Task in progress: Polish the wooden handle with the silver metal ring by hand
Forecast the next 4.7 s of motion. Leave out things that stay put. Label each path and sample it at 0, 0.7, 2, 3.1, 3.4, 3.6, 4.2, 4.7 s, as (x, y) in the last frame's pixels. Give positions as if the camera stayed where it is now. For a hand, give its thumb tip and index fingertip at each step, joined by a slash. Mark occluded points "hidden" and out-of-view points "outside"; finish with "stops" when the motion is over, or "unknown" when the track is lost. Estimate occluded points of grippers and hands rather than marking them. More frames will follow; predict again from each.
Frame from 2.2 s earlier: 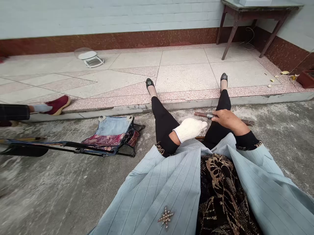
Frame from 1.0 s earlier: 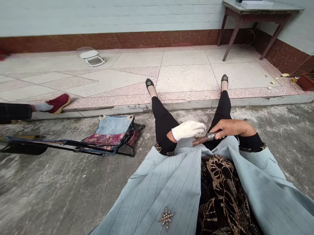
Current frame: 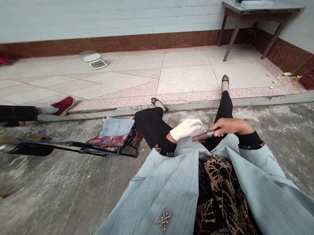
wooden handle with silver metal ring: (210, 134) (209, 119) (213, 108) (216, 108) (211, 132) (216, 128) (210, 127) (216, 110)
left hand: (201, 126)/(201, 128) (203, 130)/(202, 129) (206, 126)/(207, 129) (207, 127)/(205, 128) (203, 120)/(203, 122) (208, 125)/(209, 127) (202, 122)/(202, 123) (209, 132)/(208, 134)
right hand: (215, 135)/(213, 137) (212, 121)/(212, 123) (213, 114)/(214, 117) (218, 113)/(217, 115) (217, 133)/(215, 135) (220, 130)/(214, 130) (215, 130)/(215, 132) (216, 114)/(218, 117)

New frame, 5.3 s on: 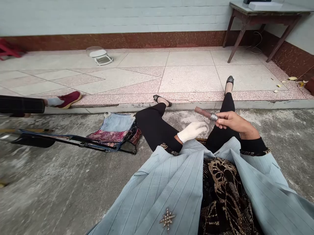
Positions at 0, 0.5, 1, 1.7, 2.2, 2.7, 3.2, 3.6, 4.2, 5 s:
wooden handle with silver metal ring: (213, 117) (213, 128) (217, 111) (215, 136) (218, 110) (212, 134) (214, 114) (213, 127) (216, 116) (218, 119)
left hand: (206, 127)/(207, 130) (206, 128)/(204, 130) (210, 128)/(209, 131) (206, 124)/(207, 126) (212, 134)/(210, 136) (202, 121)/(202, 124) (205, 126)/(206, 128) (207, 124)/(206, 125) (211, 126)/(209, 129) (211, 124)/(212, 128)
right hand: (216, 124)/(215, 127) (217, 131)/(218, 133) (218, 115)/(220, 119) (220, 137)/(217, 138) (218, 114)/(218, 115) (217, 135)/(212, 135) (215, 118)/(217, 122) (217, 128)/(217, 130) (215, 119)/(220, 123) (215, 123)/(220, 125)

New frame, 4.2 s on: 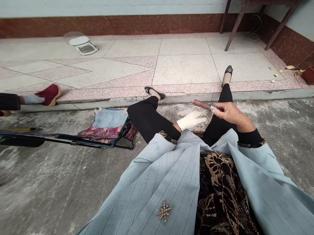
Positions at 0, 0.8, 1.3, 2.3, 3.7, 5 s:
wooden handle with silver metal ring: (212, 108) (214, 112) (213, 117) (214, 108) (214, 114) hidden
right hand: (211, 112)/(216, 116) (211, 115)/(216, 118) (211, 120)/(216, 120) (211, 109)/(217, 113) (211, 115)/(216, 116) unknown

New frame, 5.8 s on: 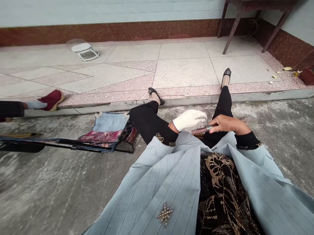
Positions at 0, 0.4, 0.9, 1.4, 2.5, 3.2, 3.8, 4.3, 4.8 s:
wooden handle with silver metal ring: (209, 129) (215, 108) (210, 127) (213, 110) (215, 110) (216, 107) (209, 130) (213, 110) (210, 127)
left hand: (204, 119)/(205, 120) (208, 123)/(208, 126) (206, 123)/(206, 124) (207, 121)/(206, 123) (207, 125)/(206, 125) (207, 120)/(207, 123) (203, 118)/(204, 119) (207, 124)/(206, 124) (204, 120)/(206, 121)
right hand: (209, 130)/(211, 130) (212, 109)/(217, 114) (210, 130)/(214, 127) (211, 113)/(215, 116) (213, 112)/(216, 111) (213, 110)/(212, 113) (210, 131)/(208, 129) (211, 112)/(213, 113) (211, 126)/(207, 123)

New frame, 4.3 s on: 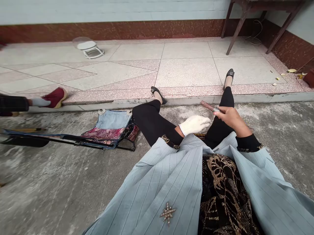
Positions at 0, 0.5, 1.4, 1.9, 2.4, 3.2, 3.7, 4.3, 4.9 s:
wooden handle with silver metal ring: (216, 111) (212, 128) (212, 127) (217, 109) (214, 122) (216, 114) (217, 109) (213, 120) (206, 116)
left hand: (209, 124)/(208, 124) (206, 120)/(208, 122) (206, 120)/(207, 122) (207, 123)/(207, 124) (207, 118)/(208, 120) (208, 121)/(209, 122) (210, 125)/(211, 129) (208, 120)/(208, 124) (198, 117)/(199, 117)
right hand: (214, 113)/(215, 113) (213, 127)/(209, 123) (212, 130)/(211, 129) (215, 112)/(216, 111) (213, 126)/(211, 125) unknown

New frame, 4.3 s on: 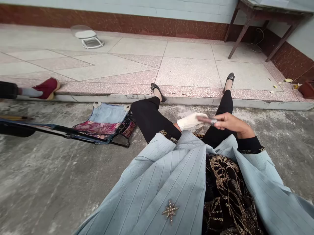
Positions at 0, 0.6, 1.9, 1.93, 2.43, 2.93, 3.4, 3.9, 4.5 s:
wooden handle with silver metal ring: (213, 122) (206, 117) (204, 128) (204, 128) (207, 113) (205, 117) (208, 114) stops
left hand: (208, 121)/(208, 125) (199, 118)/(199, 118) (200, 122)/(201, 123) (200, 121)/(202, 123) (201, 124)/(201, 125) (201, 119)/(200, 122) (201, 123)/(201, 125) unknown
right hand: (213, 126)/(212, 127) (206, 119)/(209, 119) (206, 130)/(204, 129) (206, 130)/(203, 128) (206, 116)/(209, 114) (205, 120)/(203, 120) (207, 116)/(210, 115) (206, 119)/(203, 118) (205, 118)/(208, 116)

